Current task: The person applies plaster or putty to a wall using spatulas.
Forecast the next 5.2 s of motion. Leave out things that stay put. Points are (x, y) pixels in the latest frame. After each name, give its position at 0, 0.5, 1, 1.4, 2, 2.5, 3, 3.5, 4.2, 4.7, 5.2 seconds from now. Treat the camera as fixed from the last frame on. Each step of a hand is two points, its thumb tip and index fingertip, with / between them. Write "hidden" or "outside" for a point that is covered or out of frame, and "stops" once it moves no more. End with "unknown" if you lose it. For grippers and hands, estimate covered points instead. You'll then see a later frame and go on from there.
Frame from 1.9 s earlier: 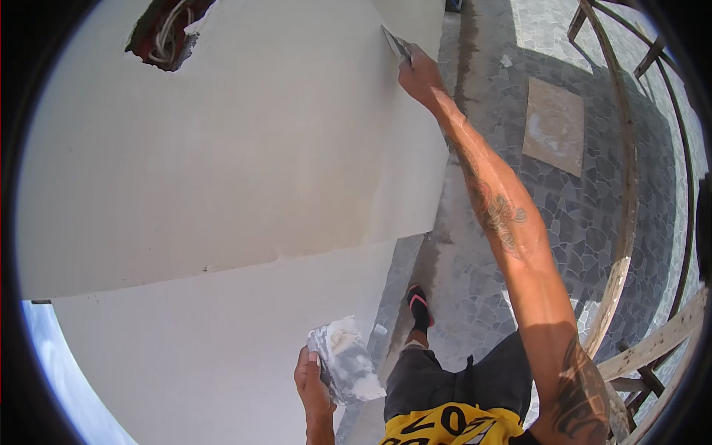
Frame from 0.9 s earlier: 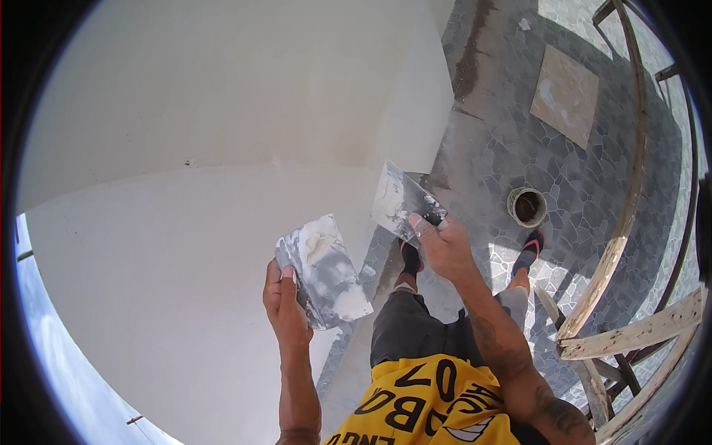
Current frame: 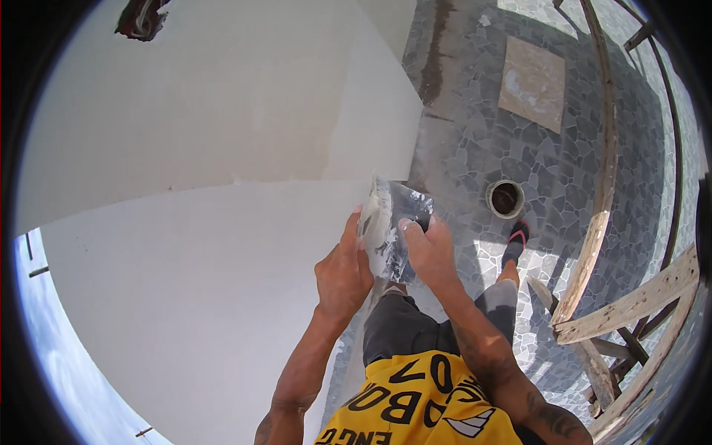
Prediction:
steel putty scraper with black grip: (398, 230) (393, 228) (391, 227) (400, 206) (378, 224) (421, 193) (414, 176) (387, 161) (404, 204) (399, 134) (370, 42)
wide plaster-smeared steel scraper: (368, 222) (362, 229) (359, 219) (368, 257) (351, 204) (366, 223) (342, 202) (350, 202) (384, 214) (369, 208) (358, 259)
left hand: (358, 242)/(352, 212) (358, 252)/(354, 219) (353, 273)/(359, 226) (347, 282)/(351, 243) (339, 218)/(355, 202) (348, 217)/(356, 201) (324, 196)/(331, 183) (332, 195)/(340, 193) (371, 203)/(378, 204) (355, 205)/(360, 203) (346, 254)/(352, 250)
right hand: (404, 220)/(400, 224) (401, 217)/(396, 213) (400, 211)/(391, 209) (415, 192)/(406, 190) (396, 263)/(361, 247) (437, 219)/(408, 201) (455, 200)/(406, 173) (432, 176)/(394, 154) (425, 214)/(406, 204) (407, 126)/(404, 127) (381, 55)/(371, 38)

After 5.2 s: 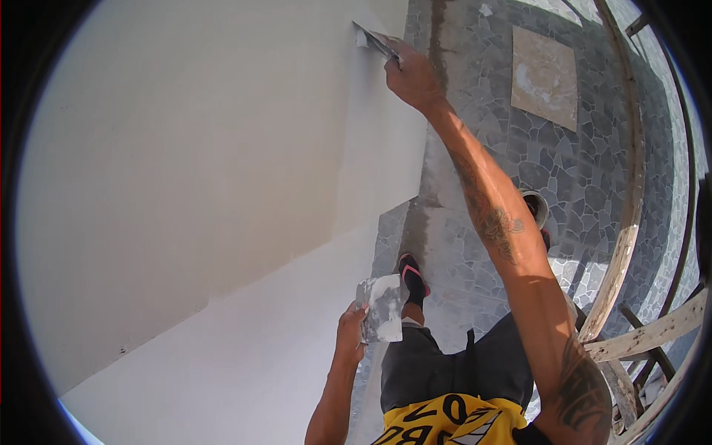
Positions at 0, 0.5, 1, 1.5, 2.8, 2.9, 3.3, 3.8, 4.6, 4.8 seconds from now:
steel putty scraper with black grip: (375, 42) (365, 72) (350, 155) (366, 225) (392, 210) (363, 201) (398, 204) (361, 238) (379, 206) (358, 228)
wide plaster-smeared steel scraper: (379, 309) (372, 322) (366, 336) (368, 335) (366, 338) (364, 339) (360, 341) (359, 344) stops
left hand: (365, 305)/(372, 298) (359, 319)/(365, 310) (352, 333)/(359, 322) (355, 332)/(360, 322) (352, 336)/(357, 325) (351, 337)/(356, 325) (348, 340)/(353, 329) (347, 342)/(352, 331) stops
right hand: (391, 59)/(375, 36) (380, 97)/(359, 65) (367, 183)/(344, 146) (387, 241)/(366, 210) (390, 233)/(380, 199) (373, 231)/(369, 195) (396, 226)/(395, 203) (377, 255)/(361, 227) (383, 228)/(379, 214) (377, 250)/(366, 223)

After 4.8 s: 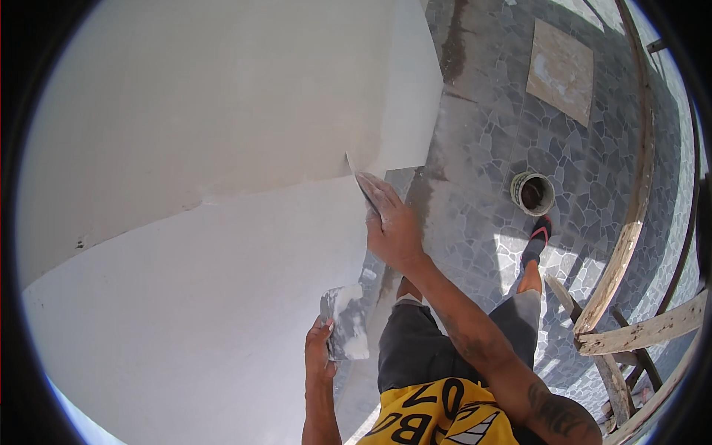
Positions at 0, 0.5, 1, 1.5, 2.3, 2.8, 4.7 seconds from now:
steel putty scraper with black grip: (360, 182) (366, 198) (367, 182) (347, 188) (379, 180) (372, 174) (393, 172)
wide plaster-smeared steel scraper: (344, 323) (341, 324) (340, 323) (337, 323) (339, 323) (336, 323) (329, 322)
left hand: (332, 320)/(337, 309) (327, 323)/(332, 311) (327, 323)/(333, 310) (325, 323)/(330, 310) (325, 323)/(330, 310) (323, 323)/(328, 310) (314, 322)/(320, 310)
right hand: (381, 210)/(370, 177) (370, 214)/(360, 187) (376, 204)/(369, 175) (357, 214)/(352, 175) (385, 204)/(374, 177) (374, 198)/(376, 163) (398, 196)/(397, 176)

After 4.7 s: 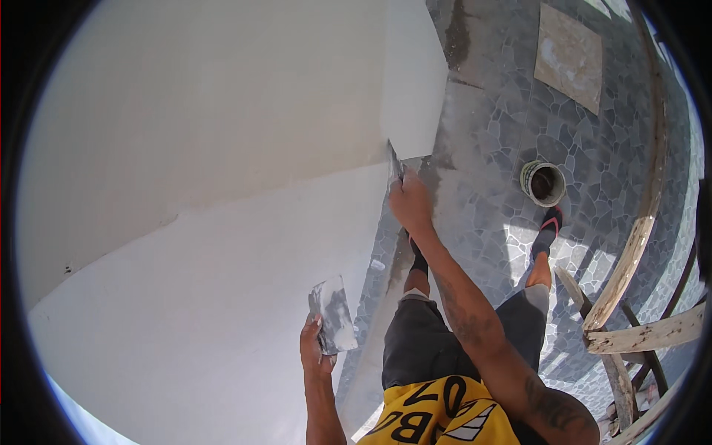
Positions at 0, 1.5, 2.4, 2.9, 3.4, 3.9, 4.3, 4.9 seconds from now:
steel putty scraper with black grip: (395, 162) (376, 140) (455, 196) (480, 217) (469, 171) (448, 232) (421, 135) (381, 160)
wide plaster-smeared steel scraper: (333, 315) (336, 312) (403, 231) (398, 219) (406, 217) (392, 201) (366, 269) (351, 291)
left hand: (317, 316)/(324, 303) (321, 312)/(328, 299) (383, 231)/(393, 222) (378, 218)/(388, 198) (384, 224)/(387, 205) (374, 210)/(374, 194) (347, 271)/(351, 261) (333, 295)/(341, 292)
right hand: (400, 187)/(399, 166) (385, 163)/(377, 119) (480, 234)/(458, 191) (501, 242)/(469, 216) (509, 203)/(473, 168) (485, 249)/(446, 234) (436, 152)/(425, 132) (390, 184)/(378, 148)

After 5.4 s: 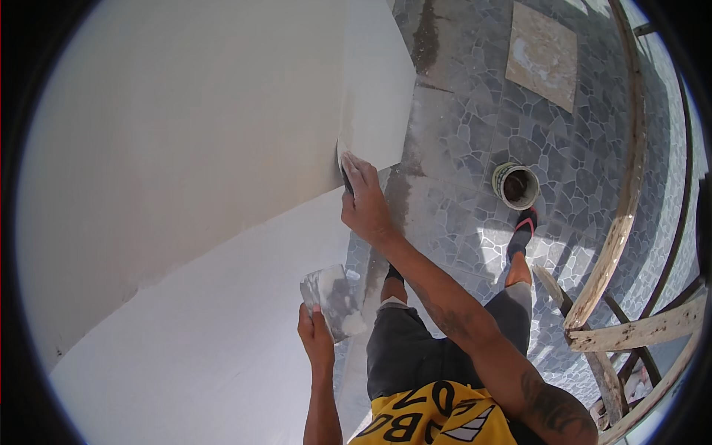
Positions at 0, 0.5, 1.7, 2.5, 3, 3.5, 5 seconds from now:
steel putty scraper with black grip: (345, 167) (434, 202) (391, 144) (481, 222) (524, 174) (551, 98) (579, 123)
wide plaster-smeared steel scraper: (333, 303) (389, 240) (372, 257) (451, 197) (508, 148) (545, 91) (583, 122)
left hand: (317, 305)/(325, 302) (362, 245)/(368, 236) (351, 268)/(353, 264) (432, 219)/(432, 221) (486, 183)/(483, 182) (464, 218)/(462, 215) (490, 362)/(489, 351)
right hand: (355, 188)/(346, 155) (442, 223)/(434, 195) (395, 161)/(384, 139) (484, 217)/(485, 217) (529, 167)/(525, 168) (555, 98)/(555, 100) (479, 398)/(477, 384)

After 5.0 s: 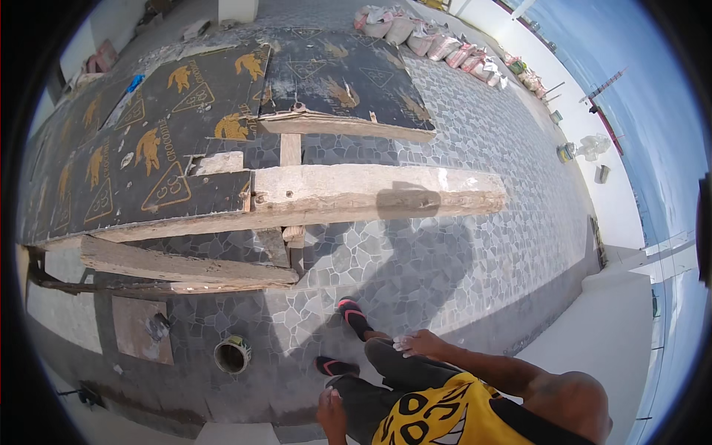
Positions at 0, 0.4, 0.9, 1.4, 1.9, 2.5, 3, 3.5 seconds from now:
left hand: (336, 389)/(333, 385) (438, 300)/(435, 292) (476, 161)/(479, 157) (491, 66)/(492, 71) outside/(441, 0) outside outside outside
right hand: (405, 336)/(395, 339) (426, 325)/(416, 318) (492, 174)/(484, 158) (481, 85)/(470, 86) (469, 22)/(453, 22) outside outside outside

